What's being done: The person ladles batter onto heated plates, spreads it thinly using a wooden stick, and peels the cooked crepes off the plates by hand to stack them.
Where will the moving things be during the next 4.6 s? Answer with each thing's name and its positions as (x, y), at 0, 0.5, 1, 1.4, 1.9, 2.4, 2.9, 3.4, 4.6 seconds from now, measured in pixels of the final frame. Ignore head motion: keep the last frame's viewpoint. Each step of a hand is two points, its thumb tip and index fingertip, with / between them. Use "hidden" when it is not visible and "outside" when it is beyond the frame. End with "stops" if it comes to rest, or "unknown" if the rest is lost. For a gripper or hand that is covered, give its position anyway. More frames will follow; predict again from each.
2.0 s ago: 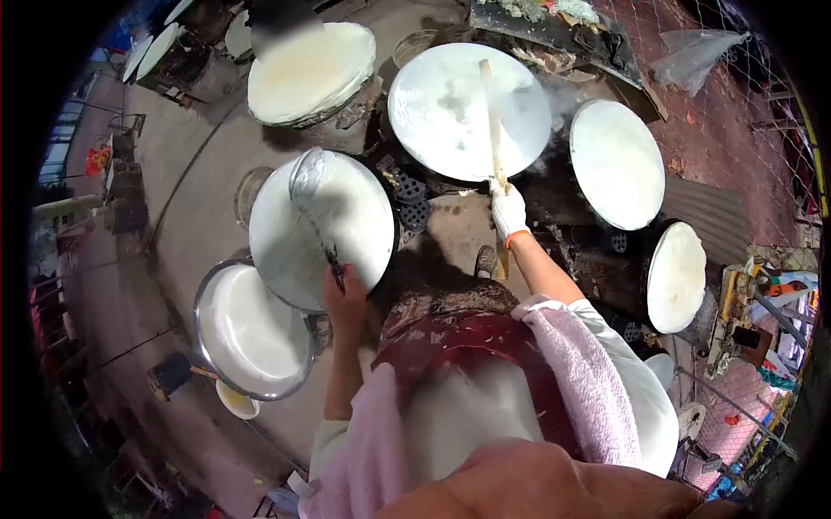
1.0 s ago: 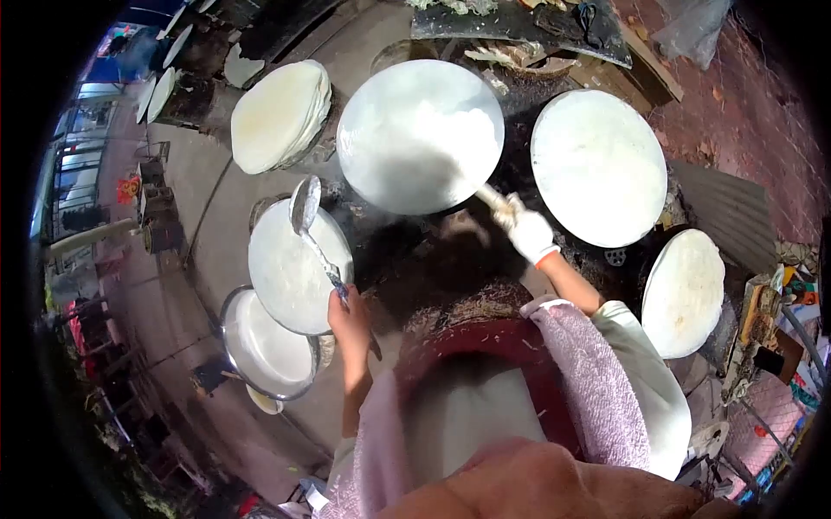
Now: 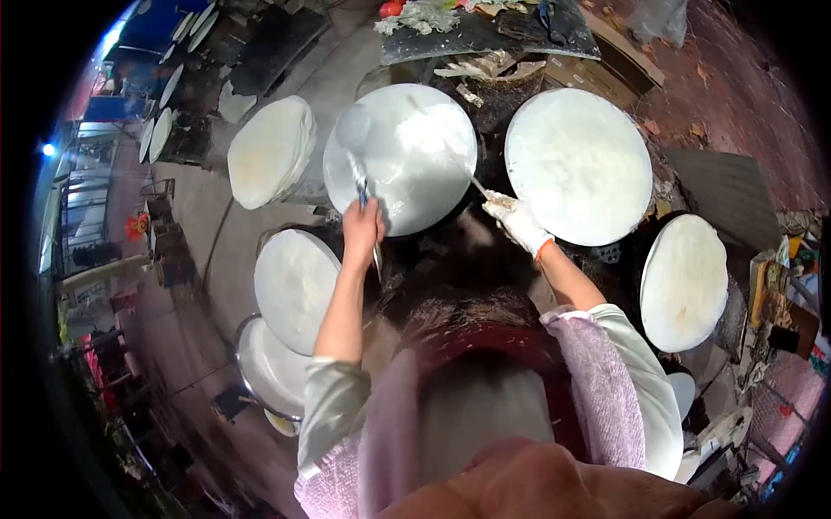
metal ladle: (360, 179) (368, 201) (321, 192) (470, 279) (656, 471) (692, 427) (683, 384) (674, 382) (644, 383)
long wooden spreading stick: (465, 169) (432, 202) (422, 211) (496, 306) (623, 483) (636, 457) (653, 444) stops
left hand: (376, 199)/(375, 210) (384, 207)/(382, 217) (319, 214)/(332, 222) (444, 305)/(452, 316) (651, 471)/(640, 472) (670, 433)/(676, 426) (664, 390)/(660, 386) (648, 396)/(645, 393) (620, 400)/(614, 399)
right hand: (489, 208)/(488, 201) (449, 243)/(451, 231) (438, 241)/(444, 228) (503, 350)/(516, 329) (591, 488)/(594, 490) (611, 460)/(611, 459) (627, 457)/(628, 452) (625, 462)/(625, 458) (636, 469)/(637, 461)

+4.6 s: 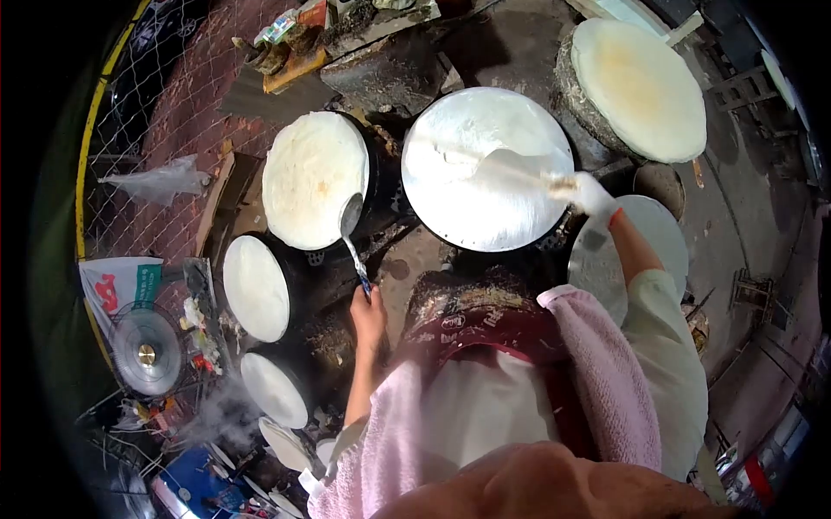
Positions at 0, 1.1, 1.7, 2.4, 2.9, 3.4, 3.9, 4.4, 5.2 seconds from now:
metal ladle: (356, 256) (423, 254) (321, 288) (358, 303) (363, 307) (385, 289) (406, 243) (469, 194) (373, 267)
long wooden spreading stick: (513, 173) (506, 218) (465, 243) (544, 188) (547, 137) (544, 226) (560, 202) (504, 231) (492, 248)
left hand: (373, 286)/(375, 292) (405, 296)/(402, 291) (335, 320)/(338, 319) (381, 338)/(382, 335) (390, 343)/(392, 342) (406, 326)/(407, 326) (420, 275)/(420, 282) (472, 212)/(470, 220) (359, 288)/(373, 295)
right hand: (552, 194)/(546, 186) (504, 274)/(497, 271) (467, 261)/(469, 268) (549, 240)/(556, 244) (568, 172)/(587, 157) (541, 276)/(540, 266) (549, 261)/(550, 249) (501, 289)/(502, 281) (514, 285)/(515, 275)

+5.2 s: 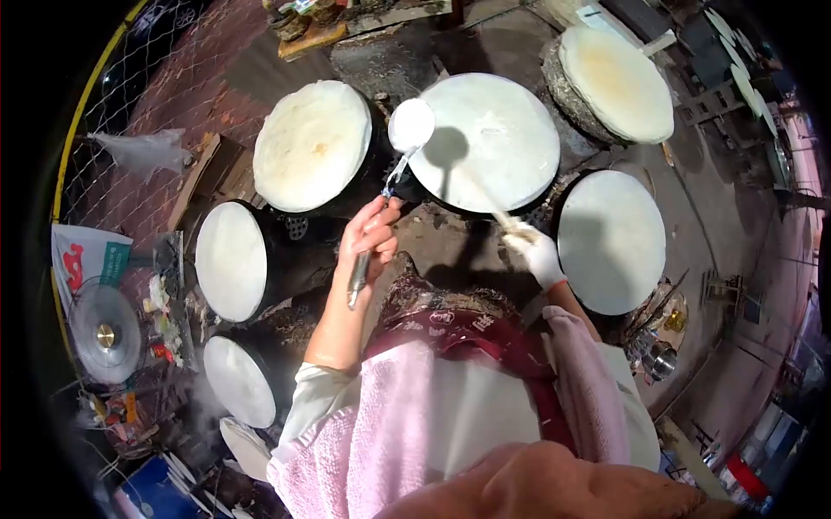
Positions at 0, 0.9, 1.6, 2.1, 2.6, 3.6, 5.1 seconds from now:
metal ladle: (395, 176) (207, 286) (259, 281) (315, 371) (374, 497) (432, 482) outside
long wooden spreading stick: (491, 202) (298, 83) outside (564, 77) (429, 151) (414, 458) (396, 397)
thin round crepe: (313, 145) (282, 142) (612, 73) (619, 78) (605, 76) stops
left hand: (375, 200)/(391, 204) (213, 307)/(218, 302) (259, 308)/(269, 299) (321, 399)/(330, 386) (384, 503)/(386, 501) (436, 481)/(444, 479) outside
right hand: (513, 237)/(512, 230) (300, 133)/(311, 110) (623, 5)/outside (602, 101)/(601, 88) (486, 189)/(482, 170) (444, 452)/(426, 443) (451, 404)/(441, 387)

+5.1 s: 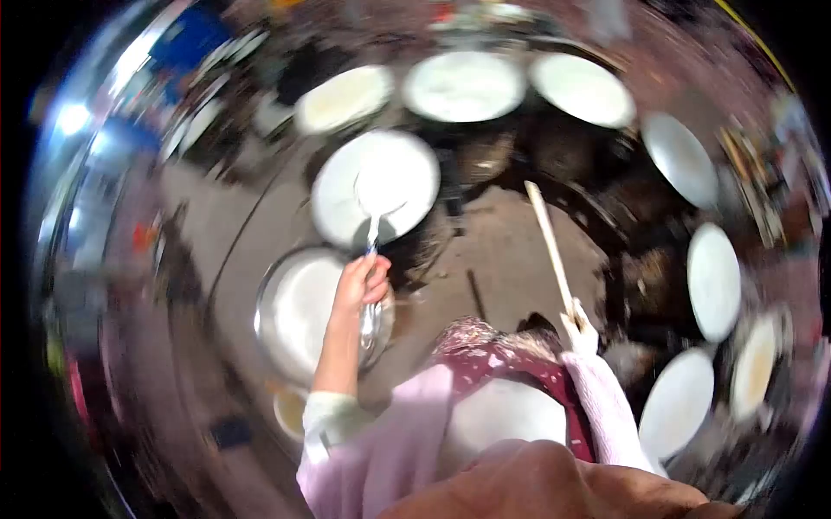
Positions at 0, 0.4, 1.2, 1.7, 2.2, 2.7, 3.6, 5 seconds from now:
metal ladle: (373, 237) (632, 187) (701, 149) (664, 98) (649, 89) (649, 96) (643, 103) (666, 136)
long wooden spreading stick: (553, 259) (662, 278) (710, 196) (697, 170) (700, 165) (714, 173) (707, 170) (695, 164)
left hand: (373, 256)/(388, 269) (620, 186)/(626, 202) (697, 155)/(693, 154) (660, 107)/(657, 109) (649, 104)/(647, 107) (651, 112)/(649, 116) (646, 120)/(645, 123) (653, 135)/(648, 132)
right hand: (566, 319)/(577, 305) (645, 321)/(653, 318) (697, 210)/(699, 216) (697, 186)/(696, 190) (706, 191)/(704, 193) (717, 196)/(713, 197) (717, 184)/(713, 184) (692, 182)/(685, 182)

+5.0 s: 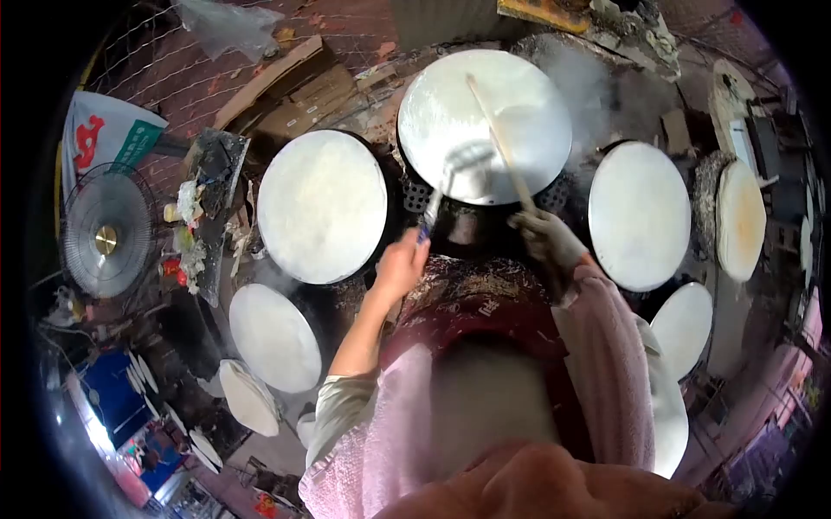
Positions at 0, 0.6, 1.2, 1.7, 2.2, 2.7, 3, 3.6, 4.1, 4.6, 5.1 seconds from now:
metal ladle: (438, 199) (324, 245) (382, 249) (399, 244) (409, 236) (499, 101) (493, 137) (436, 133) (581, 204) (673, 343) (685, 316)
long wooden spreading stick: (508, 162) (476, 192) (534, 174) (542, 118) (580, 166) (565, 176) (531, 186) (516, 184) (634, 276) (660, 336) (716, 332)
thin round crepe: (682, 328) (682, 328) (682, 328) (682, 328) (682, 328) (682, 328) (682, 328) (682, 328) (682, 328) (687, 332) (716, 334)
left hand: (424, 244)/(417, 237) (340, 287)/(341, 284) (404, 289)/(404, 288) (422, 286)/(422, 285) (431, 274)/(431, 277) (502, 118)/(498, 126) (499, 154)/(498, 160) (418, 151)/(430, 163) (565, 223)/(565, 236) (658, 349)/(663, 361) (671, 331)/(671, 339)
right hand: (525, 215)/(517, 220) (474, 214)/(479, 221) (546, 213)/(552, 213) (564, 166)/(583, 146) (571, 206)/(578, 193) (582, 217)/(575, 208) (536, 227)/(528, 225) (518, 223)/(519, 214) (603, 315)/(618, 308) (656, 367)/(668, 354) (719, 365)/(724, 358)

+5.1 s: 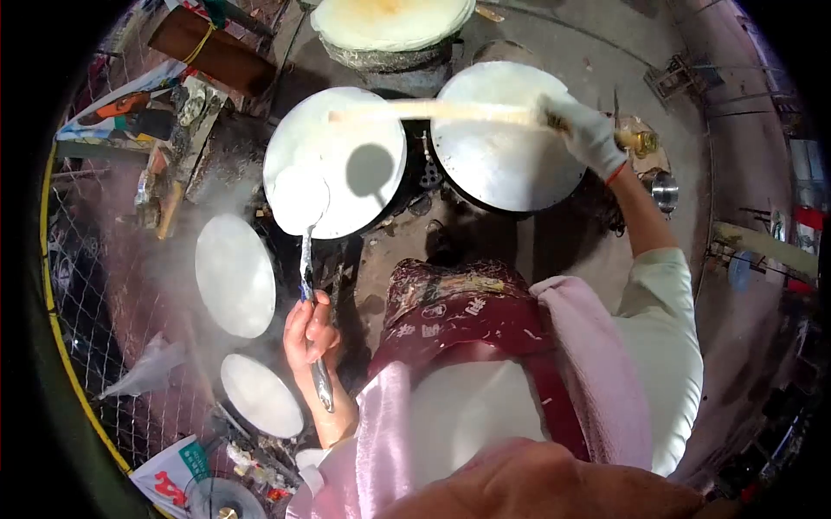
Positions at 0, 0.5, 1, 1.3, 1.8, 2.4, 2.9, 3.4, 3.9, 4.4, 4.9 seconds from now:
metal ladle: (306, 263) (270, 281) (253, 234) (296, 209) (587, 151) (542, 119) (490, 209) (445, 253) (468, 274) (475, 297) (467, 251)
long wooden spreading stick: (480, 113) hidden outside outside (624, 96) (607, 163) (574, 151) (554, 150) (570, 116) (539, 141) (558, 175)
thin round crepe: (500, 106) outside outside (412, 1) (434, 4) stops
left hand: (303, 303)/(321, 297) (275, 306)/(288, 302) (263, 264)/(281, 262) (305, 245)/(334, 239) (595, 196)/(583, 188) (553, 155)/(543, 143) (505, 245)/(503, 250) (474, 284)/(474, 287) (502, 297)/(502, 300) (505, 315)/(504, 318) (493, 273)/(486, 279)

